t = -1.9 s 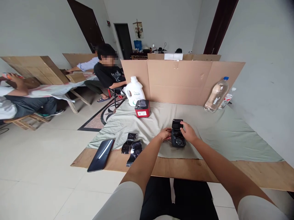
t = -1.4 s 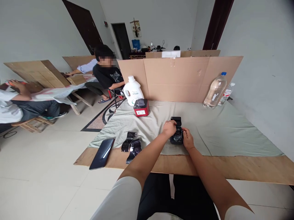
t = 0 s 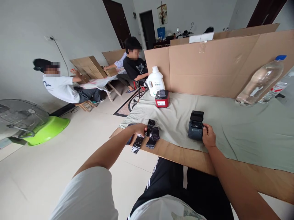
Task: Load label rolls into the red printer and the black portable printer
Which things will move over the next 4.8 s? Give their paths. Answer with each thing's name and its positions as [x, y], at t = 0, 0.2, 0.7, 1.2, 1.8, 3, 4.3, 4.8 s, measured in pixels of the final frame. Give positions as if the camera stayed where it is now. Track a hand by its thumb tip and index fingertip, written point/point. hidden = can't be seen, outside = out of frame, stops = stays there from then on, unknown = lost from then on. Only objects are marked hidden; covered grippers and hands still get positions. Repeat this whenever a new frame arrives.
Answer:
black portable printer: [196, 129] [195, 128] [196, 128] [196, 130] [196, 129] [198, 129] [243, 108] [246, 112]
black label roll: [155, 131] [155, 131] [159, 129] [200, 123] [199, 125] hidden hidden hidden
left hand: [143, 136]/[146, 132] [147, 127]/[149, 125] [159, 131]/[161, 127] [197, 125]/[198, 121] [199, 126]/[197, 124] [196, 128]/[197, 122] [189, 125]/[189, 124] [168, 107]/[170, 107]
right hand: [204, 127]/[203, 124] [204, 127]/[203, 124] [204, 127]/[203, 124] [204, 127]/[202, 124] [205, 127]/[203, 123] [202, 128]/[198, 126] [237, 111]/[248, 108] [169, 102]/[173, 96]

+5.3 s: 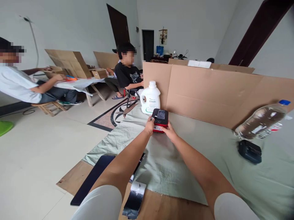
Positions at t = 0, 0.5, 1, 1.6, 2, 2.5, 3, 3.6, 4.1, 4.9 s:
red printer with black lid: [160, 120] [199, 136] [208, 165] [207, 165] [207, 165] [206, 164] [206, 164] [209, 166] stops
black label roll: hidden hidden hidden hidden hidden hidden hidden [225, 167] [219, 163] [165, 160]
left hand: [154, 117]/[153, 115] [193, 133]/[191, 127] [205, 176]/[196, 160] [188, 209]/[192, 214] [193, 171]/[193, 172] [197, 165]/[201, 151] [197, 165]/[193, 143] [205, 156]/[209, 152] [207, 162]/[207, 157] unknown
right hand: [160, 126]/[163, 118] [204, 146]/[206, 135] [216, 196]/[221, 173] [223, 219]/outside [233, 183]/[225, 184] [216, 170]/[216, 174] [217, 173]/[222, 159] [230, 176]/[223, 164] [232, 176]/[222, 166] [232, 177]/[221, 166]

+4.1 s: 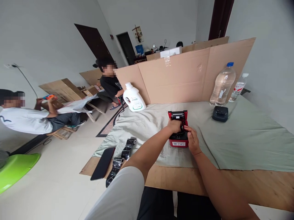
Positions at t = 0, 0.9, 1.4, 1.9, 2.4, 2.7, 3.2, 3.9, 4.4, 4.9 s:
black label roll: [130, 144] [130, 144] [131, 145] [154, 135] [179, 127] [181, 127] [179, 128] hidden hidden hidden
black label roll: [181, 127] [142, 137] [122, 142] stops
right hand: [189, 132]/[184, 129] [189, 133]/[184, 129] [189, 133]/[184, 129] [185, 133]/[184, 129] [181, 136]/[184, 128] [182, 135]/[180, 134] [181, 137]/[179, 134] [180, 137]/[181, 135] [179, 137]/[184, 128] [181, 138]/[188, 129]

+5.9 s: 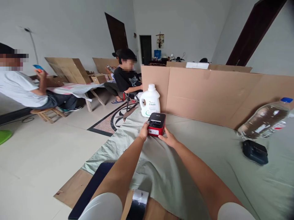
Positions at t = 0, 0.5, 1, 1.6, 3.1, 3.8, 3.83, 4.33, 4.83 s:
black portable printer: [255, 152] [255, 152] [253, 147] [207, 164] [202, 180] [202, 180] [202, 180] [202, 180] [204, 181]
left hand: [149, 122]/[150, 121] [184, 144]/[184, 141] [208, 176]/[212, 174] [208, 184]/[208, 175] [194, 177]/[195, 161] [193, 178]/[193, 161] [193, 178]/[193, 161] [193, 176]/[194, 162] [194, 173]/[200, 159]

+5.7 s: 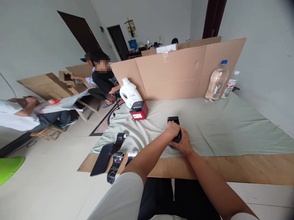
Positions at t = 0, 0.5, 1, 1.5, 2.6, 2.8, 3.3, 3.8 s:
black label roll: [170, 129] [168, 128] [135, 149] stops
black label roll: [117, 159] [117, 159] [117, 159] [116, 168] [175, 131] [174, 130] [174, 132] hidden
right hand: [169, 142]/[179, 127] [169, 142]/[179, 126] [169, 142]/[178, 127] [170, 141]/[178, 127] [172, 139]/[179, 126] [173, 140]/[174, 132] [181, 136]/[176, 137] [176, 135]/[176, 131]

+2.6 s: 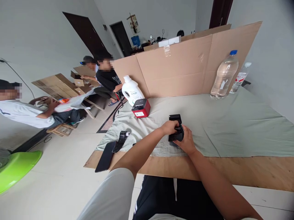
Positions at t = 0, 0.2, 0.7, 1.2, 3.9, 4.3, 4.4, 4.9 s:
black portable printer: [176, 131] [176, 131] [176, 134] [178, 134] [216, 105] stops
red printer with black lid: [141, 108] [141, 108] [141, 108] [141, 108] [178, 123] [178, 130] stops
left hand: [175, 131]/[178, 127] [178, 131]/[179, 128] [168, 120]/[170, 117] [173, 132]/[176, 129] [168, 125]/[168, 120] [169, 135]/[167, 129] [168, 132]/[166, 125] [167, 134]/[170, 123]
right hand: [174, 138]/[181, 125] [175, 138]/[176, 130] [183, 135]/[178, 136] [178, 134]/[178, 129] unknown

